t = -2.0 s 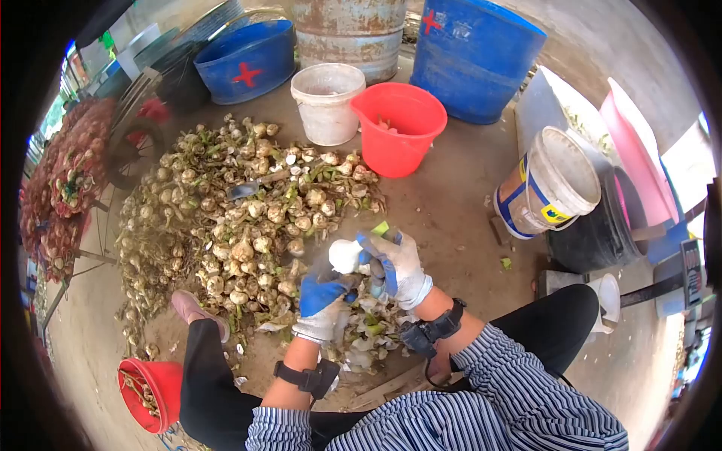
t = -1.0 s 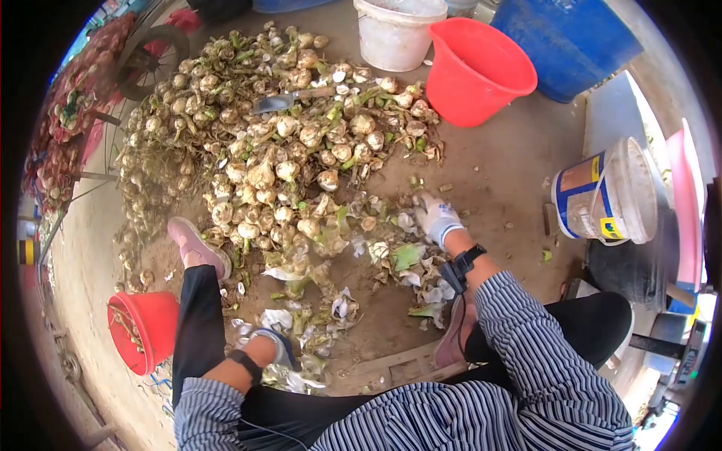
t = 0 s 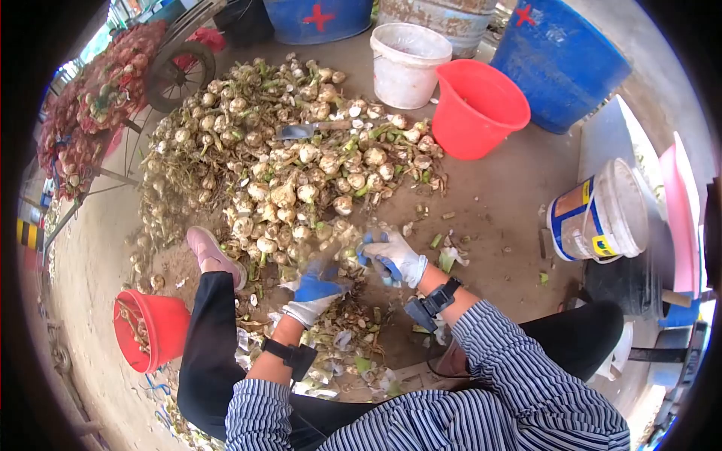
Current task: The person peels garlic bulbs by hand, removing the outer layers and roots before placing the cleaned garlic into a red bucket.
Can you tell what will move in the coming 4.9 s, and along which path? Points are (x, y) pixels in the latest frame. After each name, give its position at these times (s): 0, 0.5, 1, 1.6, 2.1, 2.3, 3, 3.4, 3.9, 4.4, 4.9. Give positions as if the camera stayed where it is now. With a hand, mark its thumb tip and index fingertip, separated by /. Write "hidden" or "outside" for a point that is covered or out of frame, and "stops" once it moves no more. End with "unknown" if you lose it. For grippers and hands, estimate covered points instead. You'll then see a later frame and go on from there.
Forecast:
garlic bulb: (342, 255) (335, 271) (329, 303) (324, 281) (349, 288) (353, 302) (385, 267) (376, 275) (412, 202) hidden hidden
garlic bulb: hidden hidden hidden hidden hidden hidden hidden hidden hidden (330, 248) (323, 271)
left hand: (349, 285)/(341, 247) (343, 286)/(328, 247) (345, 312)/(325, 271) (287, 271)/(347, 267) (351, 293)/(337, 260) (334, 286)/(338, 274) (357, 282)/(358, 260) (354, 297)/(343, 262) (398, 343)/(402, 326) (339, 302)/(337, 279) (325, 285)/(311, 257)
right hand: (364, 248)/(362, 247) (370, 261)/(359, 261) (345, 293)/(346, 297) (370, 272)/(362, 270) (366, 261)/(357, 251) (358, 270)/(352, 264) (397, 234)/(390, 243) (395, 235)/(382, 240) (444, 179)/(425, 184) (342, 230)/(352, 221) (347, 239)/(342, 236)

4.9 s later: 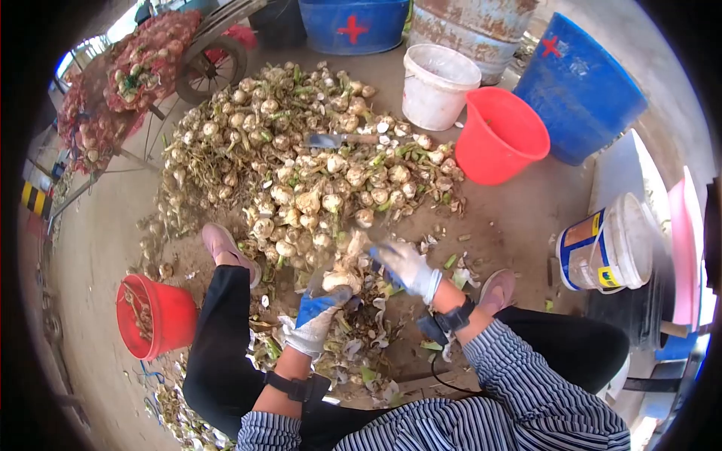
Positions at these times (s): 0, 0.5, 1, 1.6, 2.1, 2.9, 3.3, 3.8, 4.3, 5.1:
garlic bulb: (342, 280) (352, 281) (360, 281) (361, 284) (356, 278) (343, 274) (349, 287) (353, 285) (386, 307) (360, 283)
left hand: (350, 294)/(337, 265) (368, 305)/(358, 270) (361, 292)/(373, 283) (348, 289)/(359, 271) (339, 297)/(343, 279) (352, 292)/(343, 263) (344, 319)/(354, 270) (353, 305)/(356, 268) (387, 326)/(378, 271) (363, 303)/(355, 273)
right hand: (374, 252)/(368, 248) (381, 284)/(371, 286) (382, 278)/(380, 277) (383, 280)/(378, 283) (378, 315)/(375, 292) (368, 278)/(365, 266) (394, 257)/(389, 246) (390, 288)/(372, 273) (379, 263)/(376, 254) (383, 290)/(381, 289)

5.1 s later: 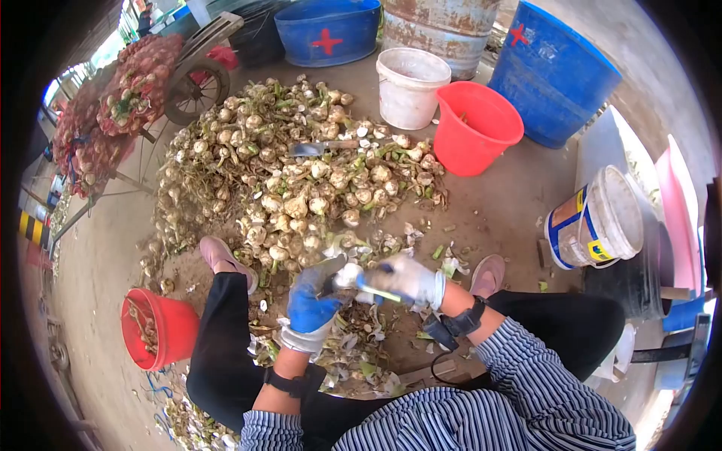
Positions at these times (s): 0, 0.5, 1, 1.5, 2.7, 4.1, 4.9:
garlic bulb: (349, 276) (334, 277) (374, 236) hidden hidden hidden hidden
garlic bulb: hidden hidden hidden (359, 228) (336, 278) (364, 285) (381, 251)
left hand: (348, 288)/(338, 260) (313, 268)/(316, 265) (328, 277)/(331, 266) (354, 304)/(355, 293) (340, 293)/(335, 262) (347, 295)/(349, 279) (375, 318)/(374, 314)
right hand: (365, 275)/(366, 276) (347, 295)/(349, 289) (396, 263)/(382, 254) (354, 231)/(361, 227) (360, 267)/(351, 270) (375, 257)/(367, 255) (401, 228)/(397, 231)

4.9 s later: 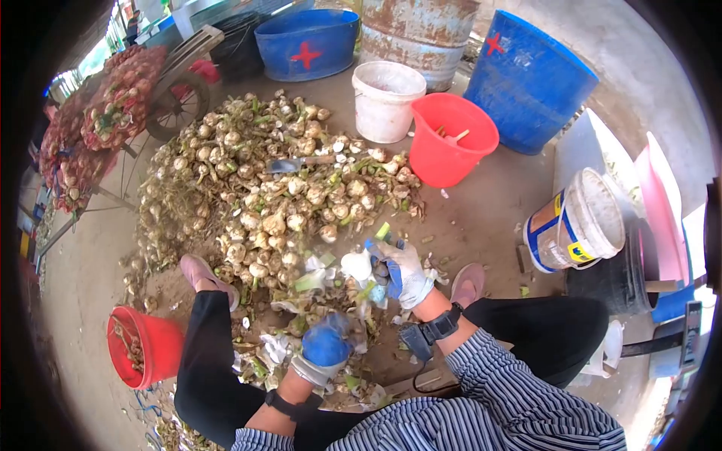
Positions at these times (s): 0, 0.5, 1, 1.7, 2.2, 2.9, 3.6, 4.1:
garlic bulb: (357, 266) (355, 275) (465, 107) hidden hidden hidden hidden hidden
garlic bulb: (328, 232) (328, 232) (328, 232) (305, 266) (315, 294) (322, 298) (316, 297) (314, 291)
left hand: (354, 332)/(353, 328) (343, 295)/(352, 287) (340, 328)/(344, 317) (296, 284)/(298, 279) (323, 304)/(307, 276) (332, 311)/(321, 279) (301, 294)/(319, 288) (318, 297)/(317, 280)
right hand: (376, 243)/(372, 246) (377, 248)/(364, 252) (438, 170)/(423, 168) (308, 271)/(302, 249) (334, 285)/(323, 283) (337, 286)/(338, 289) (338, 286)/(333, 288) (349, 266)/(345, 272)

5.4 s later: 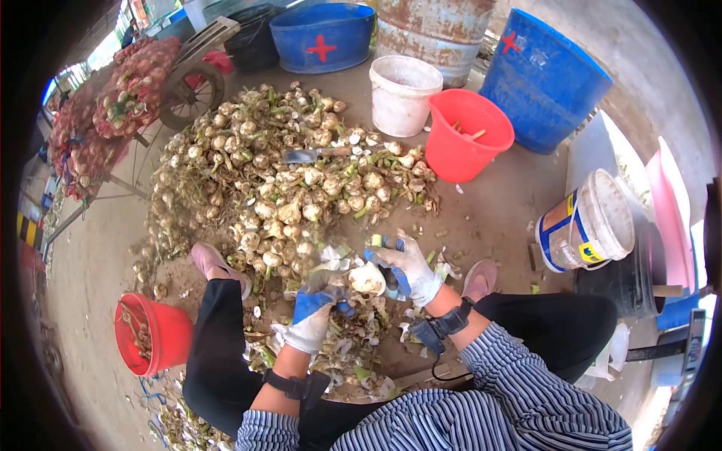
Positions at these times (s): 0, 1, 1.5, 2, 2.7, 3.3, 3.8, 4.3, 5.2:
garlic bulb: hidden hidden (312, 295) (308, 289) (325, 290) (340, 279) (323, 282) (354, 295) (391, 65)
left hand: (336, 284)/(341, 282) (271, 286)/(273, 276) (264, 302)/(265, 295) (299, 296)/(301, 293) (335, 304)/(325, 273) (333, 281)/(330, 264) (292, 269)/(342, 273) (334, 299)/(342, 285) (301, 282)/(304, 273)
right hand: (374, 247)/(378, 256) (372, 304)/(362, 294) (322, 306)/(318, 301) (313, 301)/(307, 282) (347, 276)/(341, 283) (356, 266)/(354, 269) (365, 269)/(357, 280) (356, 264)/(349, 260) (410, 142)/(390, 139)

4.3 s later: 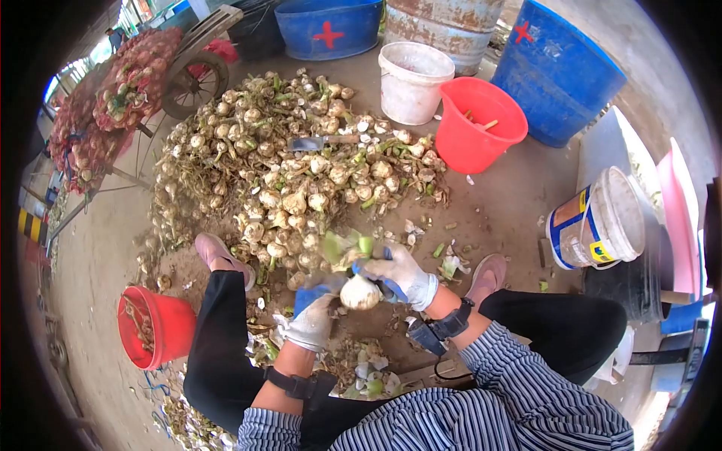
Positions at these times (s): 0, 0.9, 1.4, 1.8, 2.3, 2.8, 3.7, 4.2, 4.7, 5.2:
garlic bulb: (360, 292) (402, 49) hidden hidden hidden hidden hidden hidden hidden hidden
garlic bulb: hidden hidden (319, 309) (323, 287) (333, 288) (340, 279) (354, 291) (376, 244) (459, 121) hidden
garlic bulb: hidden hidden hidden hidden hidden hidden hidden hidden (295, 305) (302, 276)
left hand: (339, 295)/(347, 280) (305, 276)/(308, 266) (281, 284)/(282, 276) (333, 296)/(316, 269) (341, 295)/(327, 266) (329, 281)/(343, 266) (338, 283)/(340, 279) (349, 303)/(346, 297) (263, 274)/(263, 266) (298, 294)/(295, 286)
right hand: (362, 260)/(355, 255) (422, 131)/(400, 128) (325, 319)/(325, 306) (339, 270)/(334, 273) (349, 276)/(342, 279) (352, 266)/(348, 264) (358, 260)/(359, 263) (400, 228)/(395, 234) (343, 263)/(339, 259) (310, 290)/(312, 276)

